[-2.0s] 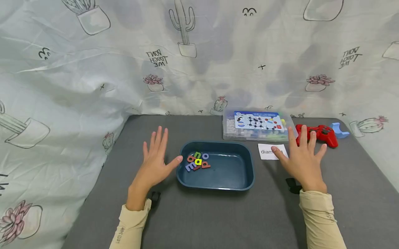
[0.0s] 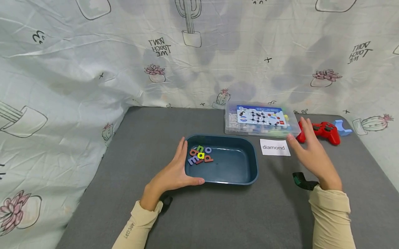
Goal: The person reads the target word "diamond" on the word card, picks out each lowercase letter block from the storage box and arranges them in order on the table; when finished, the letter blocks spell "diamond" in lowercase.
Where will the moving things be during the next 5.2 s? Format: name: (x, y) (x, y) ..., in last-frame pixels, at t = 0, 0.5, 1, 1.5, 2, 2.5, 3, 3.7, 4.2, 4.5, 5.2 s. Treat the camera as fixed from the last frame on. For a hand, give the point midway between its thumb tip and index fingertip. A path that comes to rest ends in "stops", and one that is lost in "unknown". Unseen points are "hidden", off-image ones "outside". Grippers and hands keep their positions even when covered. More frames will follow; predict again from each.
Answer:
orange-red letter d block: (208, 158) (208, 158) (208, 158) (208, 158) (208, 158) (208, 158) (209, 159) (212, 158) (212, 157) (220, 153) (240, 149)
right hand: (294, 126) (265, 117) (229, 118) (209, 138) (203, 151) (204, 158) (204, 161) (207, 160) (207, 157) (214, 151) (237, 145)

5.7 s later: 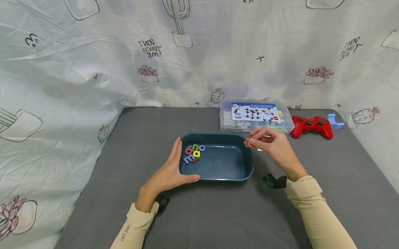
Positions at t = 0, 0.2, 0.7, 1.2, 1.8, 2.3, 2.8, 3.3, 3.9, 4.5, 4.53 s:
orange-red letter d block: (247, 144) (254, 142) (262, 144) (262, 149) (262, 156) (260, 157) stops
right hand: (249, 140) (257, 139) (262, 142) (261, 145) (260, 155) (260, 154) (259, 155) (260, 157) (258, 159) (260, 153) (261, 151)

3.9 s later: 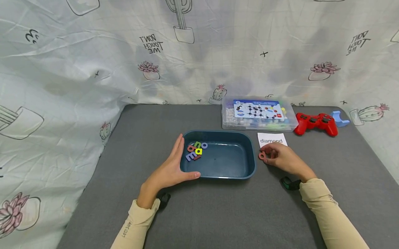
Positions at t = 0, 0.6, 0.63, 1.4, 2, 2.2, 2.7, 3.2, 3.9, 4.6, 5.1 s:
dark red letter i block: (197, 158) (197, 158) (197, 158) (197, 158) (197, 158) (197, 158) (197, 158) (196, 158) (200, 160) (199, 146) (196, 143)
right hand: (261, 157) (263, 151) (264, 149) (247, 115) (211, 121) (203, 126) (194, 143) (196, 157) (198, 161) (199, 148) (196, 139)

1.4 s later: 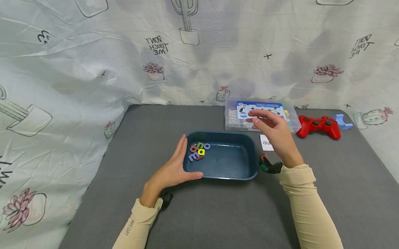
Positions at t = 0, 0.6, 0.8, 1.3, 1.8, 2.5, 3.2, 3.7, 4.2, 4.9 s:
dark red letter i block: (200, 158) (200, 158) (200, 158) (200, 158) (199, 158) (202, 160) (202, 146) (199, 143) (204, 139) (212, 134)
right hand: (250, 116) (214, 122) (206, 126) (197, 143) (199, 157) (201, 161) (202, 148) (200, 139) (203, 134) (210, 131)

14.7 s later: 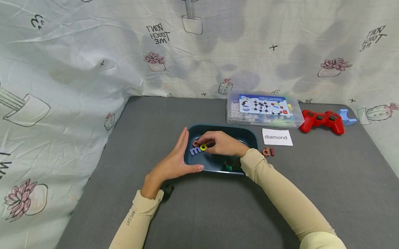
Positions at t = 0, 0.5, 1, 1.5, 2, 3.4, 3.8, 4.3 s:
yellow letter a block: (203, 147) (204, 148) (204, 148) (205, 149) (204, 143) (241, 132) (259, 138) (270, 143)
right hand: (198, 147) (200, 149) (202, 151) (201, 151) (199, 146) (240, 130) (258, 136) (268, 143)

